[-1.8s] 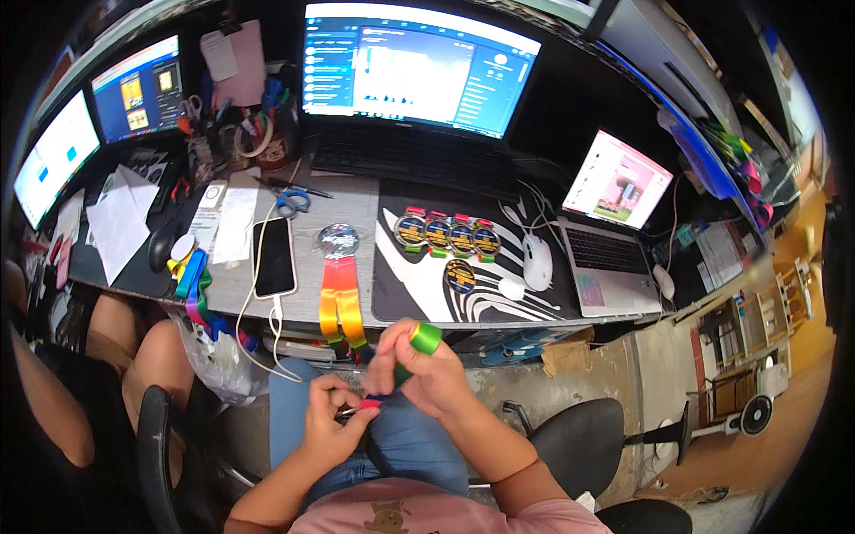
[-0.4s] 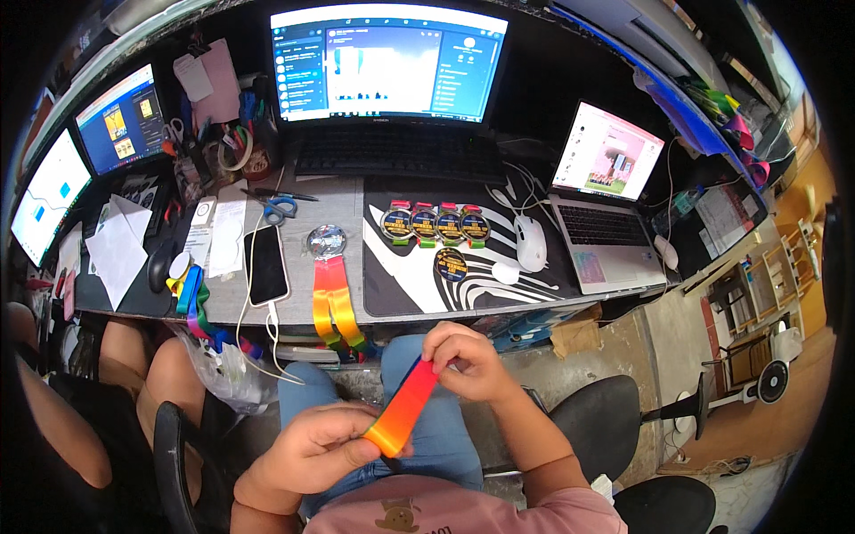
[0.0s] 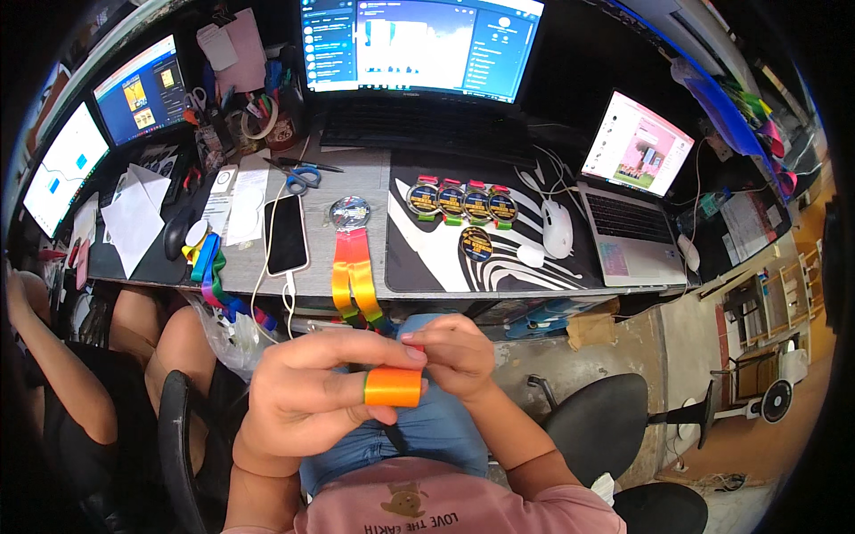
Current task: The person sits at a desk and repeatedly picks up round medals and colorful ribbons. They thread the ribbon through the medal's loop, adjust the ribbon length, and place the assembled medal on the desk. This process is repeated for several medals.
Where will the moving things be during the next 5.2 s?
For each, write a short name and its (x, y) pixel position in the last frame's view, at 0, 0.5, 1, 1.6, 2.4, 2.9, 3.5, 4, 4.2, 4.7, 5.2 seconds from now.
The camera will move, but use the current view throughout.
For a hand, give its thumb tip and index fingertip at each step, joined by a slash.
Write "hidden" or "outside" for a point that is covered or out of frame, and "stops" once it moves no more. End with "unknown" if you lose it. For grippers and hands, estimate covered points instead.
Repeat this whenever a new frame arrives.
round medal with rainbow ribbon: (394, 386) (394, 336) (390, 332) (410, 336) (401, 417) (401, 358) (403, 349) (403, 359) (414, 353) (406, 357) (435, 344)
left hand: (398, 421)/(400, 387) (386, 343)/(399, 312) (388, 341)/(397, 306) (393, 368)/(408, 308) (378, 392)/(411, 370) (405, 350)/(405, 307) (397, 367)/(406, 323) (397, 372)/(408, 344) (403, 365)/(399, 329) (406, 364)/(399, 364) (365, 334)/(352, 315)
right hand: (423, 354)/(416, 349) (405, 369)/(403, 352) (392, 369)/(398, 354) (409, 364)/(409, 347) (441, 395)/(435, 386) (412, 356)/(420, 312) (414, 335)/(421, 298) (415, 347)/(436, 330) (423, 347)/(445, 333) (420, 355)/(438, 338) (447, 351)/(463, 339)

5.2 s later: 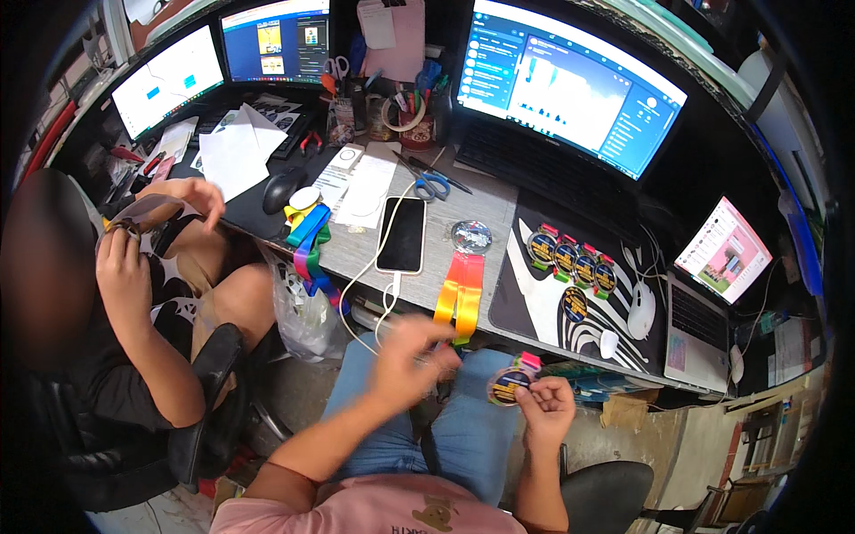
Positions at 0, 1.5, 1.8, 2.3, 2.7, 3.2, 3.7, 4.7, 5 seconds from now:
round medal with rainbow ribbon: (510, 384) (518, 390) (548, 387) (586, 335) (578, 329) (565, 311) (526, 308) (517, 281) (529, 285)
round medal with rainbow ribbon: (309, 227) (301, 219) (307, 207) (339, 199) (340, 201) (341, 200) (342, 200) (339, 200) (334, 196)
round black and gold sticker: (574, 304) (574, 304) (574, 304) (574, 304) (574, 304) (551, 303) (522, 315) (503, 306) (503, 306)
left hand: (456, 357)/(450, 335) (315, 231)/(302, 212) (316, 214)/(307, 205) (330, 204)/(326, 196) (326, 204)/(326, 194) (332, 206)/(332, 196) stops
right hand: (518, 393)/(537, 387) (525, 398)/(535, 394) (551, 395)/(561, 393) (589, 342)/(599, 339) (583, 332)/(590, 326) (566, 315)/(573, 311) (531, 315)/(539, 306) (523, 284)/(532, 277) (535, 292)/(547, 284)

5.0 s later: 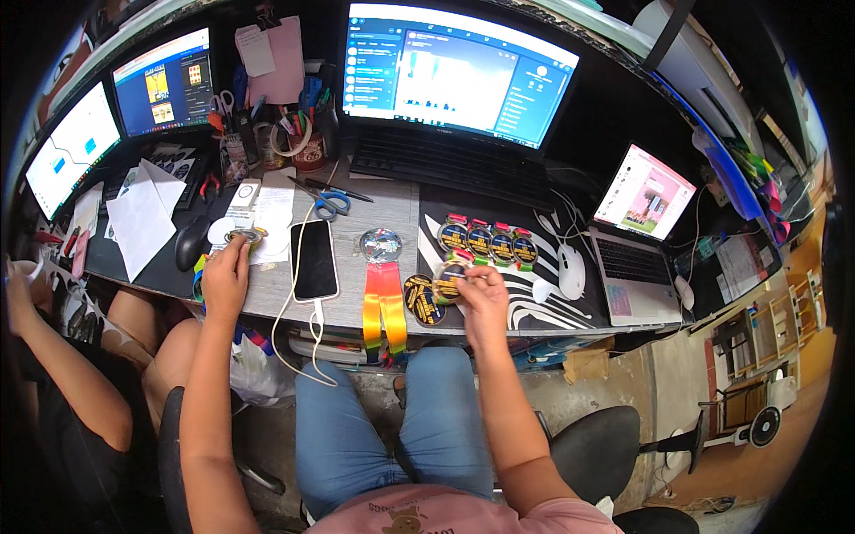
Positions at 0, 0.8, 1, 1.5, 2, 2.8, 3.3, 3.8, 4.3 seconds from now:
round medal with rainbow ribbon: (450, 279) (557, 261) (575, 259) (545, 255) stops
round medal with rainbow ribbon: (242, 238) (243, 238) (244, 237) (243, 237) (243, 239) (270, 293) (239, 454) (441, 493) (500, 455)
white computer mouse: (570, 271) (579, 269) hidden hidden hidden (592, 273) stops
left hand: (246, 248)/(243, 238) (242, 249)/(240, 238) (243, 249)/(241, 238) (242, 248)/(240, 238) (243, 249)/(240, 240) (242, 308)/(195, 257) (155, 426)/(112, 367) (395, 502)/(428, 491) (434, 498)/(438, 492)
right hand: (459, 283)/(469, 272) (565, 263)/(577, 257) (578, 263)/(589, 255) (551, 255)/(555, 244) (546, 254)/(547, 243) (461, 299)/(455, 260) (451, 464)/(433, 452) (464, 483)/(438, 475) (536, 388)/(521, 385)

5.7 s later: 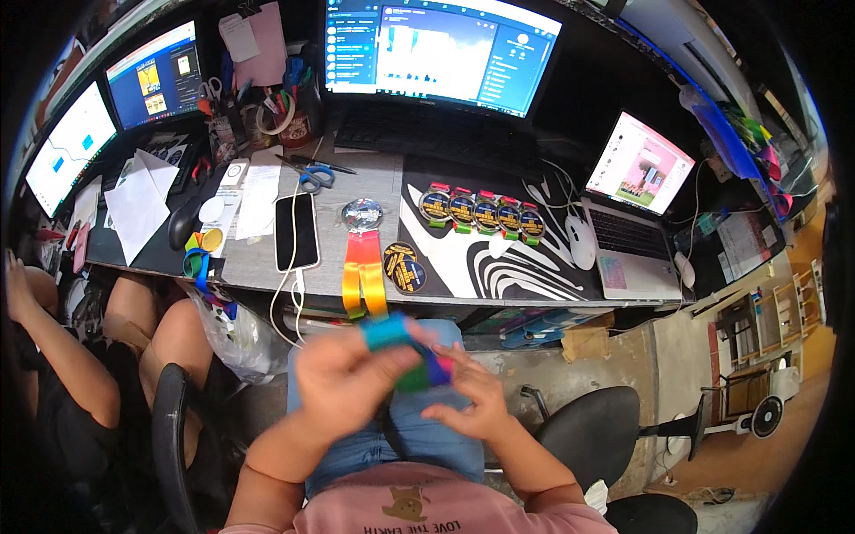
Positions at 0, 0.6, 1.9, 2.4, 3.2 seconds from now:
round medal with rainbow ribbon: (407, 354) (564, 290) (529, 286) stops
round black and gold sticker: (406, 274) (406, 274) (415, 345) stops
left hand: (412, 359)/(411, 327) (425, 316)/(411, 301) (403, 341)/(397, 319) (393, 347)/(389, 332) (400, 355)/(399, 329)
right hand: (425, 397)/(433, 375) (580, 288)/(580, 276) (430, 337)/(428, 315) (426, 347)/(427, 321) (430, 349)/(431, 321)

